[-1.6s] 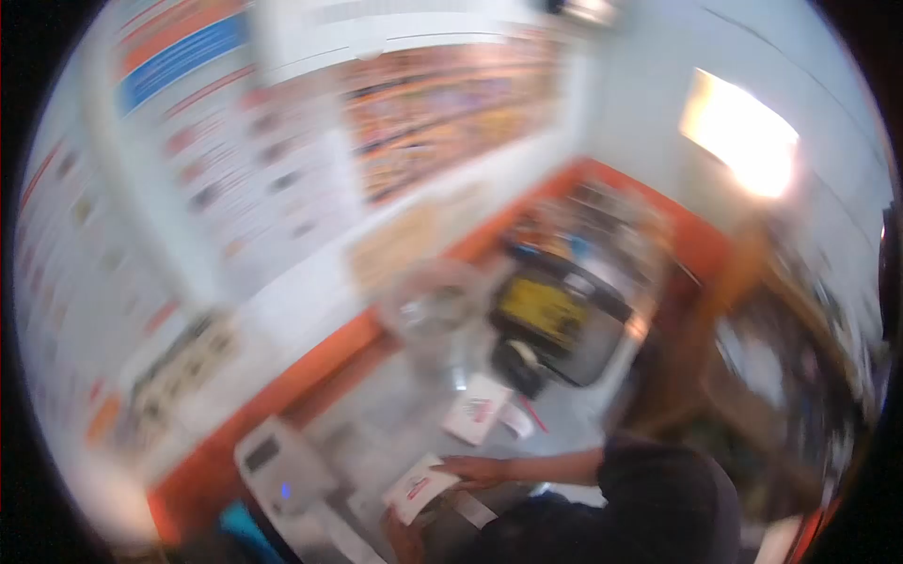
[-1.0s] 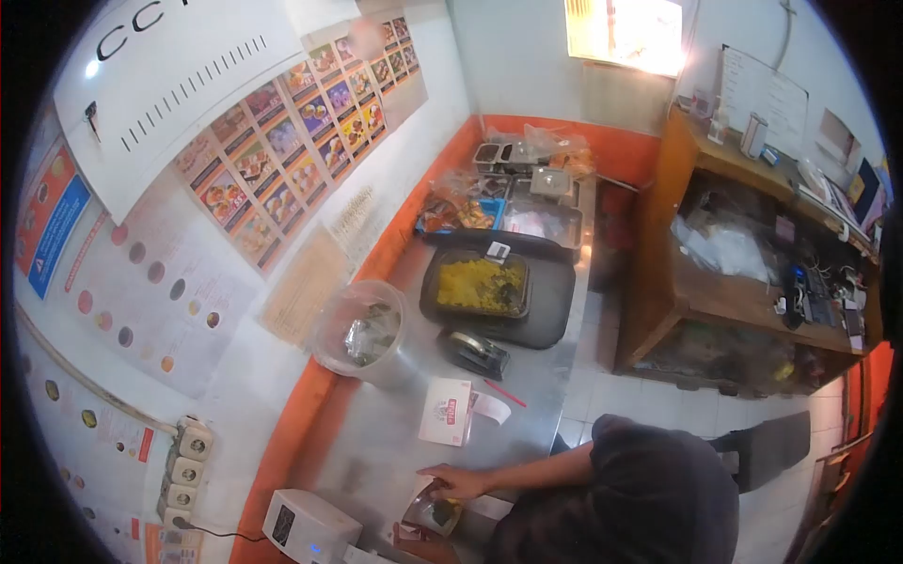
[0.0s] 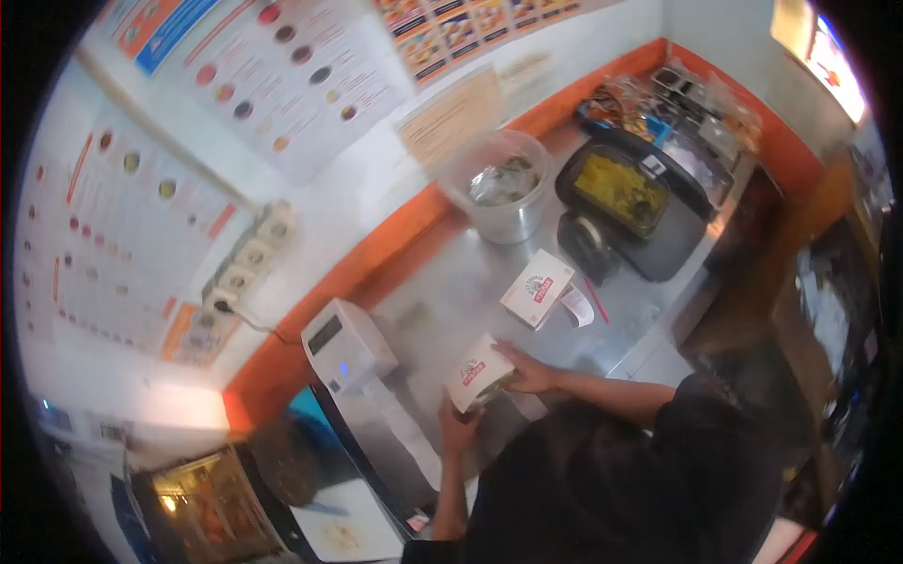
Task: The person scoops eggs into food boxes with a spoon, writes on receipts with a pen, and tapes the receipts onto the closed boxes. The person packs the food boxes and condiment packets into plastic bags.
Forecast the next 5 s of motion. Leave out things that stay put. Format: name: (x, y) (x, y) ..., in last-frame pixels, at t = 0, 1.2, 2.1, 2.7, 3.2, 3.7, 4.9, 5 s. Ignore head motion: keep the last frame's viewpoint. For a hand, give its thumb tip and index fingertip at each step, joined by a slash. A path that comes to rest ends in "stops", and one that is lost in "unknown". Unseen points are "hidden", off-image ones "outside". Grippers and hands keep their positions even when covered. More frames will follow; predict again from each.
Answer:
printed paper receipt: (528, 405) (528, 405) (528, 405) (528, 405) (528, 405) (521, 385) (491, 368) (489, 370)
left hand: (477, 407)/(447, 387) (487, 405)/(472, 382) (497, 384)/(484, 363) (495, 380)/(478, 364) (497, 387)/(481, 365) (493, 379)/(474, 361) (482, 374)/(477, 360) (482, 375)/(476, 361)
right hand: (504, 390)/(496, 345) (521, 376)/(499, 363) (615, 280)/(615, 286) (499, 378)/(506, 382) (506, 381)/(517, 380) (531, 386)/(529, 377) (613, 287)/(617, 289) (600, 296)/(605, 298)

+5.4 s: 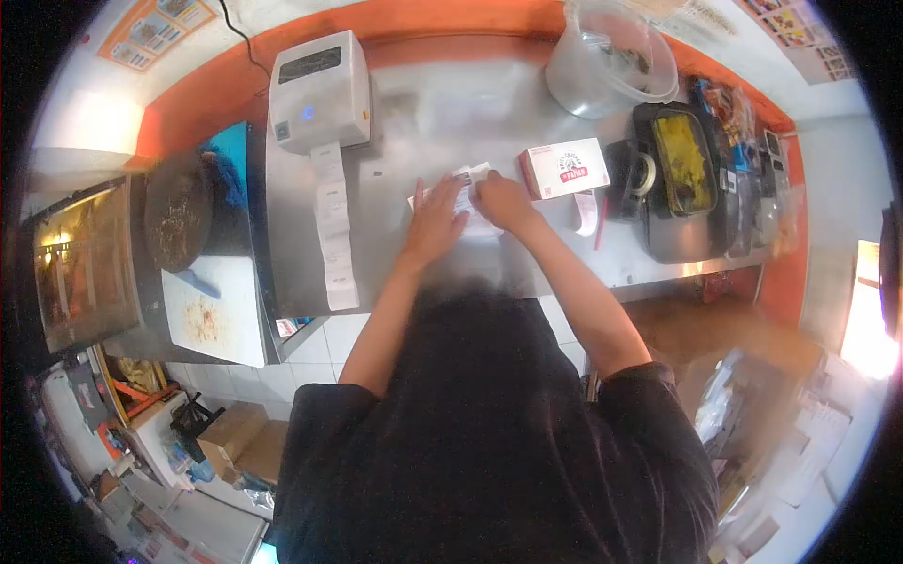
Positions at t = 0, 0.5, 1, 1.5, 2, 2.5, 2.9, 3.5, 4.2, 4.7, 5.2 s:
printed paper receipt: (586, 213) (586, 213) (586, 213) (586, 213) (588, 205) (591, 196) (568, 172) stops
left hand: (465, 213)/(462, 181) (467, 212)/(465, 178) (469, 212)/(467, 178) (466, 220)/(456, 174) (468, 222)/(460, 173) (541, 199)/(540, 161) (578, 194)/(576, 170) (581, 193)/(576, 156) (573, 195)/(572, 154) stops
right hand: (479, 196)/(486, 196) (646, 199)/(652, 204) (637, 228)/(637, 234) (478, 210)/(481, 200) (576, 213)/(584, 214) (613, 209)/(609, 197) (625, 196)/(629, 183) (638, 232)/(634, 235) (587, 169)/(592, 166) (648, 204)/(651, 201) (636, 231)/(632, 235)

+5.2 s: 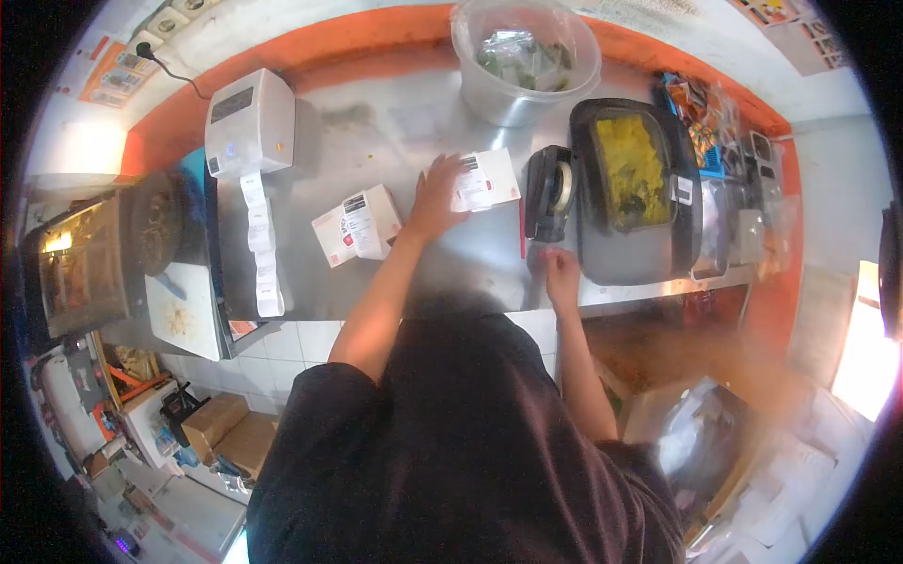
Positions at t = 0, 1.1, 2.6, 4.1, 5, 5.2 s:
white food box with red logo: (357, 226) (356, 220) (619, 462) (654, 448) stops
white food box with red logo: (481, 180) (458, 185) (601, 496) (638, 472) stops
printed paper receipt: (363, 227) (371, 227) (609, 469) (651, 450) stops
printed paper receipt: (473, 183) (435, 181) (611, 510) (643, 479) stops
clear plastic bag: hidden hidden (677, 502) (690, 507) outside outside
clear plastic bag: hidden hidden hidden (652, 427) (629, 483) (611, 490)
left hand: (467, 212)/(464, 169) (372, 251)/(359, 188) (609, 469)/(642, 474) (697, 487)/(697, 484) (691, 533)/(690, 530) (677, 534)/(675, 529)
right hand: (550, 251)/(549, 255) (450, 213)/(427, 159) (606, 509)/(610, 517) (663, 457)/(669, 453) (626, 560)/(632, 555) outside

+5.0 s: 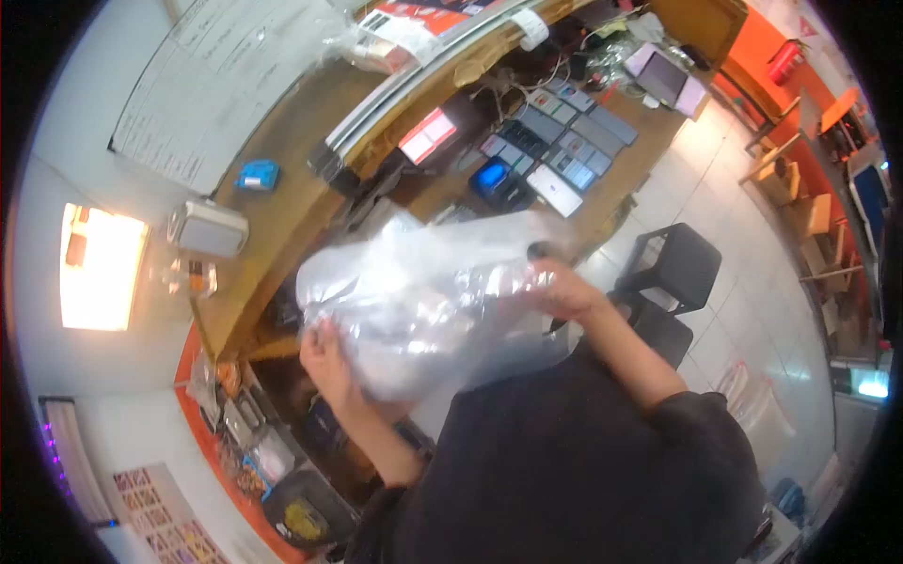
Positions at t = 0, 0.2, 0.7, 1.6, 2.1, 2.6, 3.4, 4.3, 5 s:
clear plastic bag: (416, 310) (485, 309) (352, 441) (449, 534) (466, 521) (474, 536) (702, 446) (826, 403) (820, 400)
clear plastic bag: (466, 289) (497, 294) (447, 252) (396, 253) (396, 253) (396, 253) (396, 253) hidden hidden
left hand: (326, 320)/(330, 316) (363, 316)/(372, 311) (330, 502)/(321, 495) (388, 551)/(369, 539) (403, 513)/(379, 510) (454, 493)/(448, 484) (604, 408)/(597, 397) (784, 371)/(787, 363) (763, 346)/(765, 342)
right hand: (522, 293)/(508, 276) (562, 281)/(551, 266) (433, 250)/(420, 243) (487, 428)/(471, 457) (482, 457)/(478, 460) (463, 491)/(464, 489) (625, 437)/(637, 421) (778, 369)/(785, 359) (802, 360)/(800, 359)

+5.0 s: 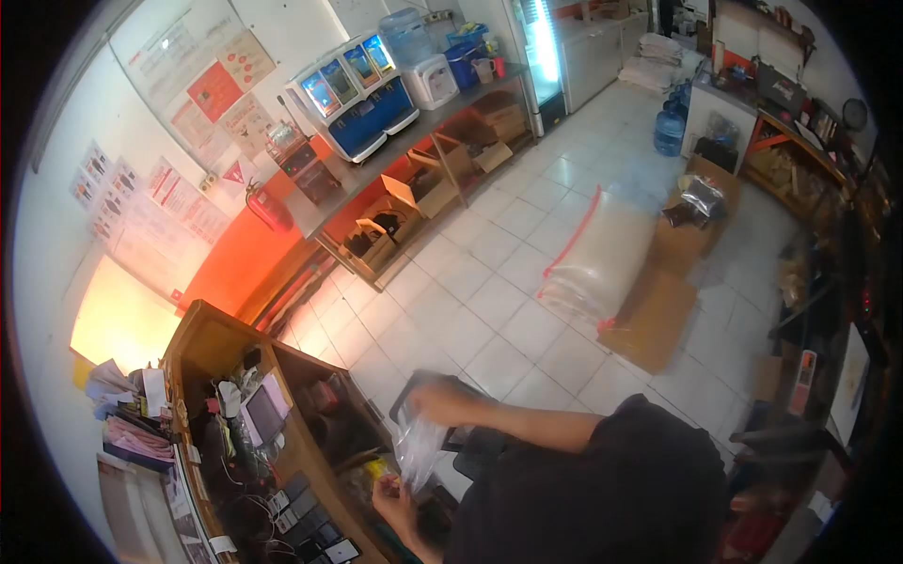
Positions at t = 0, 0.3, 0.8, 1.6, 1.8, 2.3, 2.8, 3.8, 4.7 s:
clear plastic bag: (418, 444) (417, 422) (449, 432) (456, 419) (455, 407) (426, 415) (421, 433) (423, 444) (419, 435)
left hand: (400, 483)/(396, 482) (397, 469)/(393, 463) (457, 447)/(437, 443) (438, 456)/(441, 456) (443, 443)/(448, 443) (436, 421)/(444, 413) (421, 434)/(436, 417) (446, 446)/(444, 436) (423, 458)/(423, 453)
right hand: (422, 408)/(423, 407) (443, 385)/(445, 383) (450, 414)/(460, 407) (478, 372)/(483, 371) (478, 361)/(485, 360) (445, 404)/(449, 389) (433, 410)/(437, 402) (430, 432)/(435, 417) (438, 414)/(438, 408)

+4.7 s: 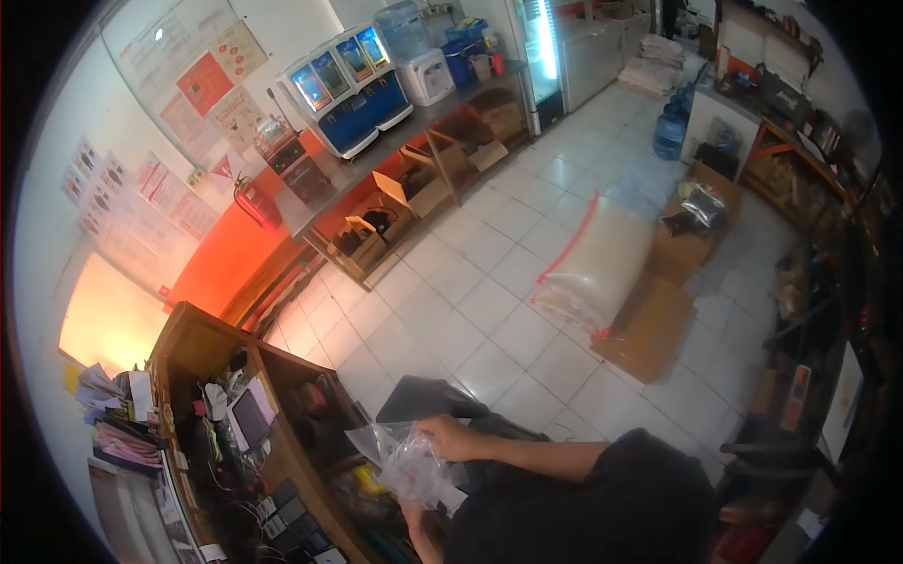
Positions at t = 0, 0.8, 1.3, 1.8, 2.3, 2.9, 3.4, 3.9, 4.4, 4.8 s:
clear plastic bag: (405, 460) (413, 461) (407, 478) (429, 458) (428, 485) (439, 496) (442, 488) (454, 473) (434, 458) (413, 521)
left hand: (409, 480)/(409, 473) (392, 488)/(396, 484) (380, 481)/(365, 464) (425, 499)/(425, 489) (413, 519)/(384, 501) (421, 534)/(404, 521) (421, 520)/(397, 513) (397, 504)/(371, 496) (430, 517)/(397, 495) (406, 529)/(387, 510)
right hand: (425, 443)/(424, 436) (430, 423)/(427, 418) (401, 447)/(395, 432) (425, 475)/(422, 465) (444, 476)/(435, 470) (464, 490)/(453, 485) (451, 479)/(442, 473) (457, 471)/(442, 466) (469, 461)/(452, 452) (444, 482)/(420, 471)

